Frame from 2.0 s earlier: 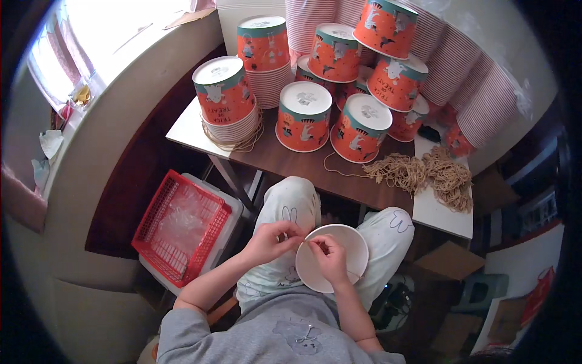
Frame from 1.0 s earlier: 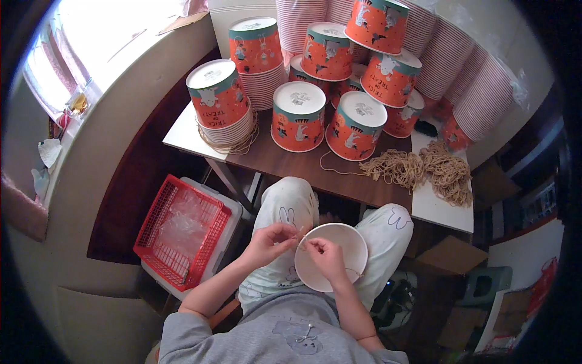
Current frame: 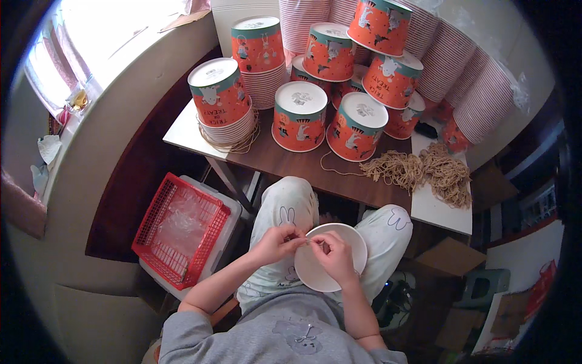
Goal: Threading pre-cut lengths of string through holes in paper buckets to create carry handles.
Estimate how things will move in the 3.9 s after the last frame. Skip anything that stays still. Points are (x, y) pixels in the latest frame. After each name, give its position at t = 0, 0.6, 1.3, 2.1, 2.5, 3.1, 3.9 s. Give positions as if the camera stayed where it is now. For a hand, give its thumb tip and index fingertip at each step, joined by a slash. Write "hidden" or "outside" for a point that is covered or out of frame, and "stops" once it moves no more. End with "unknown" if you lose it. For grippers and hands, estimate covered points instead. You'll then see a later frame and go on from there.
length of tan string: (308, 240) (306, 243) (309, 241) (306, 239) (304, 244) (311, 252) (313, 253)
left hand: (303, 243)/(303, 241) (301, 237)/(302, 237) (298, 249)/(303, 243) (303, 243)/(300, 240) (290, 247)/(290, 239) (305, 254)/(305, 252) (307, 255)/(309, 250)
right hand: (313, 243)/(313, 239) (311, 250)/(313, 244) (317, 240)/(318, 239) (309, 244)/(309, 240) (311, 245)/(313, 243) (314, 255)/(318, 253) (316, 255)/(319, 251)

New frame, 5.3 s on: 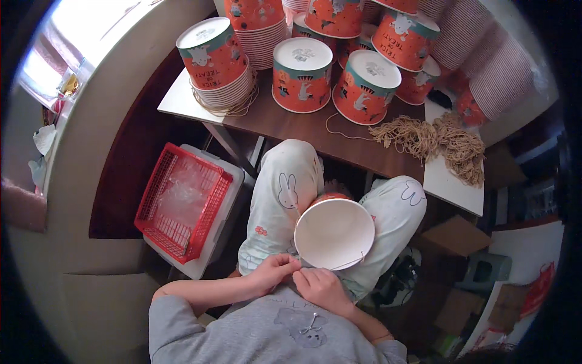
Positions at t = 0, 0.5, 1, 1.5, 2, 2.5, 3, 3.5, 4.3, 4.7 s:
orange paper bucket: (334, 232) (332, 233) (328, 235) (328, 235) (324, 236) (330, 236) outside (214, 32) (209, 53) (210, 52)
length of tan string: (301, 266) (299, 268) (297, 281) (275, 269) (271, 272) (289, 273) (219, 117) (215, 93) (227, 110) (227, 110)
left hand: (297, 265)/(298, 266) (297, 271)/(299, 272) (296, 240)/(296, 244) (289, 235)/(289, 241) (289, 236)/(286, 241) (317, 224)/(312, 212) (172, 54)/(163, 57) (180, 58)/(179, 58) (216, 52)/(211, 42) (304, 87)/(302, 74)
right hand: (301, 282)/(302, 282) (301, 280)/(308, 283) (306, 309)/(302, 306) (263, 292)/(266, 293) (266, 305)/(270, 301) (284, 303)/(295, 296) (240, 138)/(247, 134) (229, 104)/(225, 97) (273, 170)/(264, 153) (304, 220)/(302, 206)

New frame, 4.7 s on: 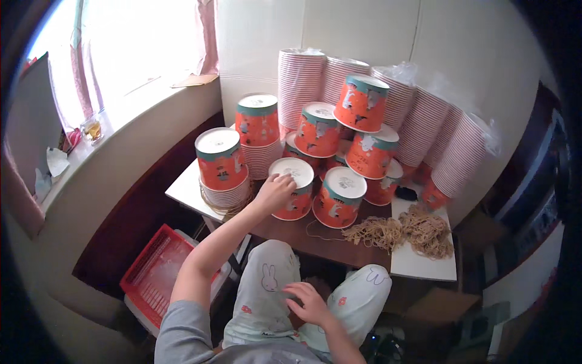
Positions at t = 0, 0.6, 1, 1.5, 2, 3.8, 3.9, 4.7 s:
orange paper bucket: (291, 188) (325, 279) (333, 279) (323, 267) (330, 269) (298, 304) stops
left hand: (291, 198)/(291, 186) (279, 262)/(279, 265) (286, 263)/(292, 256) (278, 256)/(282, 248) (281, 264)/(287, 251) (305, 309)/(320, 281) stops
right hand: (287, 301)/(286, 290) (361, 275)/(361, 256) (371, 276)/(371, 249) (370, 293)/(376, 248) (393, 286)/(376, 244) (330, 295)/(325, 280) (330, 294)/(325, 280) (330, 283)/(325, 280)

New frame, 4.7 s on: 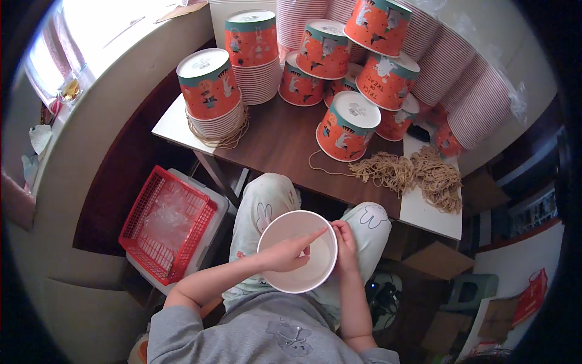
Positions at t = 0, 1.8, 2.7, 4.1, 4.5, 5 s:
orange paper bucket: (297, 251) (272, 234) (235, 241) (314, 242) stops
length of tan string: (322, 170) (322, 170) (322, 170) (303, 194) (352, 211) (351, 210)
left hand: (305, 258)/(324, 225) (275, 252)/(279, 240) (248, 281)/(255, 268) (267, 223)/(269, 213) (270, 243)/(275, 238) (272, 241)/(275, 236)
right hand: (334, 226)/(328, 223) (322, 287)/(329, 280) (282, 273)/(285, 265) (320, 189)/(314, 183) (291, 241)/(290, 236) (287, 236)/(286, 234)

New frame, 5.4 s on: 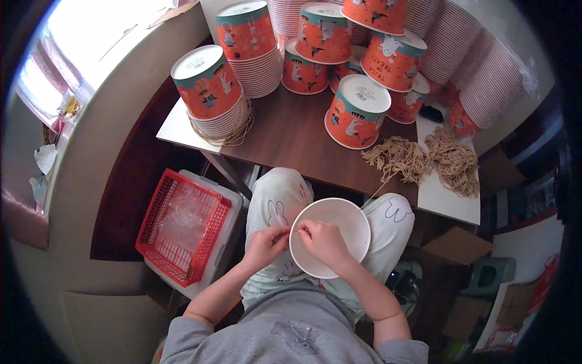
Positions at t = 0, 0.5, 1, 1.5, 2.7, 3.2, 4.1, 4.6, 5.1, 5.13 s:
length of tan string: (366, 202) (366, 202) (298, 231) (297, 232) (305, 221) (293, 231) (301, 211) (291, 231) (291, 219) (291, 219)
left hand: (288, 236)/(290, 229) (288, 236)/(291, 228) (287, 235)/(286, 229) (286, 235)/(289, 229) (275, 225)/(275, 222) (223, 208)/(221, 210) (288, 212)/(297, 218) (283, 216)/(287, 217) (292, 227)/(290, 223) (293, 226)/(290, 221)
right hand: (301, 230)/(302, 229) (297, 231)/(299, 229) (305, 232)/(306, 231) (302, 232)/(305, 231) (328, 215)/(328, 207) (380, 180)/(379, 182) (305, 217)/(298, 206) (298, 252)/(300, 250) (292, 231)/(296, 219) (292, 231)/(295, 219)

